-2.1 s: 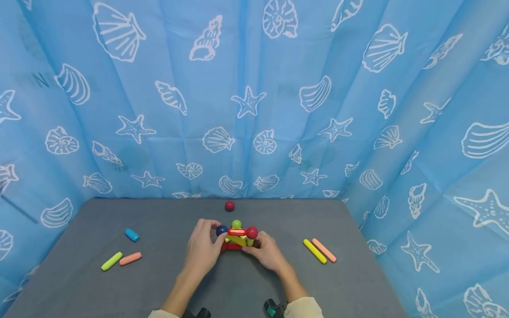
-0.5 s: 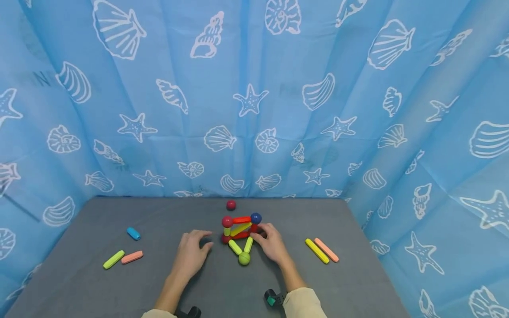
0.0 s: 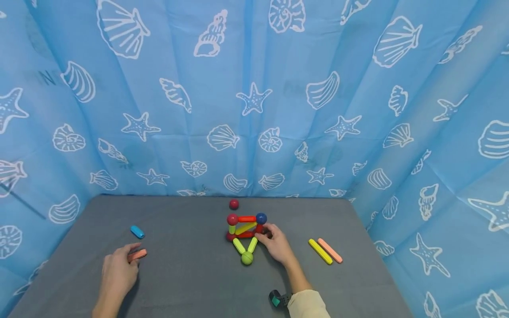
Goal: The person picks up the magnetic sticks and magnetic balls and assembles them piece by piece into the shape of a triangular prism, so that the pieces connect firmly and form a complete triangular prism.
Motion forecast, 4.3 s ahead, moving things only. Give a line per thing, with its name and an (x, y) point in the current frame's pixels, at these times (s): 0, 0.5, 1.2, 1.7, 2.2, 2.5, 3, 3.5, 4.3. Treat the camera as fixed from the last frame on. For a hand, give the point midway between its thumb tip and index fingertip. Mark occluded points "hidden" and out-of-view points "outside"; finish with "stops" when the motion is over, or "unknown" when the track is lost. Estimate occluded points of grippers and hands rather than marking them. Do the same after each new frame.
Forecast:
magnetic stick and ball structure: (246, 236) (246, 236) (246, 233) (237, 235) (209, 237) (201, 235) (218, 234) (233, 232) (237, 231)
short peach magnetic stick: (138, 255) (179, 243) (248, 251) (246, 243) stops
red magnetic ball: (234, 204) (234, 204) (234, 204) (234, 204) (234, 204) (231, 205) (247, 220) (246, 236) (253, 230)
left hand: (145, 252) (187, 243) (256, 250) (226, 238) (203, 242) (195, 241) (211, 238) (226, 237) (231, 242)
right hand: (261, 231) (261, 231) (261, 231) (251, 230) (243, 215) (236, 209) (248, 220) (247, 236) (282, 241)

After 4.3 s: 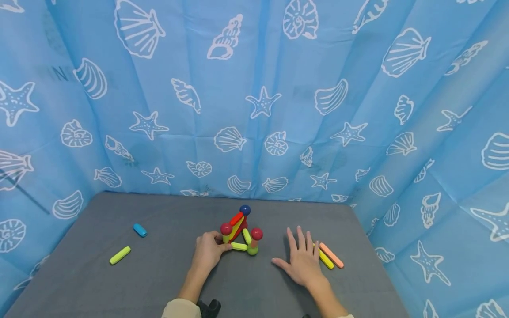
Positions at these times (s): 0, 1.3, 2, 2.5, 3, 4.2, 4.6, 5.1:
long yellow magnetic stick: (324, 258) (253, 216) (240, 234) (237, 234) (242, 238) stops
short lime green magnetic stick: (120, 255) (120, 255) (120, 255) (120, 255) (120, 255) hidden (123, 253) (222, 220)
left hand: (233, 244) (234, 244) (234, 244) (234, 246) (235, 245) (151, 242) (132, 250) (225, 222)
right hand: (284, 245) (258, 212) (241, 236) (238, 236) (253, 241) (254, 247) stops

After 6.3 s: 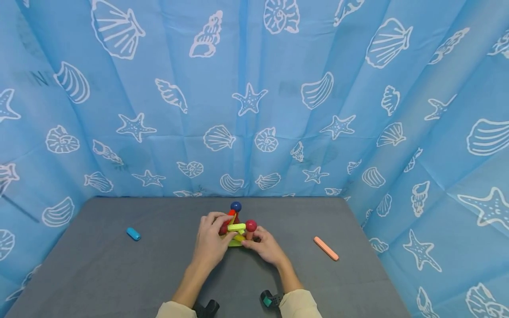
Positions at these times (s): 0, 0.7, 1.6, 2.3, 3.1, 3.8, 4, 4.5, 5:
short peach magnetic stick: (250, 235) (237, 249) (221, 240) stops
red magnetic ball: (251, 226) (240, 240) (221, 231) stops
short lime green magnetic stick: (236, 227) (230, 229) (226, 217) stops
long peach magnetic stick: (326, 248) (326, 248) (321, 245) (293, 219) (233, 223) (234, 234) stops
left hand: (239, 227) (233, 243) (230, 245) (229, 245) (229, 242) (229, 243) (229, 244) (227, 242) (150, 223)
right hand: (248, 242) (241, 258) (321, 242) (297, 221) (237, 225) (238, 229) (247, 226) (246, 238) (246, 238)

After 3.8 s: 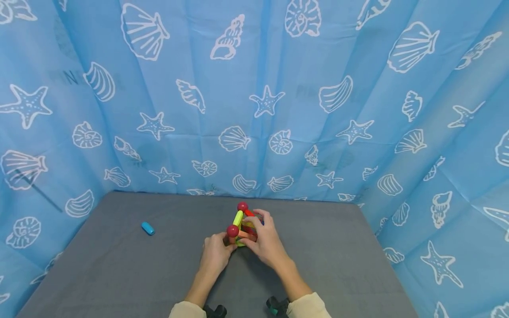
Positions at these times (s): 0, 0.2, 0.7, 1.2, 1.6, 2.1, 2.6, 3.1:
short blue magnetic stick: (148, 228) (148, 228) (148, 228) (148, 228) (149, 224) (192, 205) (245, 222) (247, 228)
left hand: (240, 244) (240, 245) (238, 242) (164, 219) (154, 226) (197, 208) (249, 225) (252, 229)
right hand: (249, 230) (258, 228) (256, 239) stops

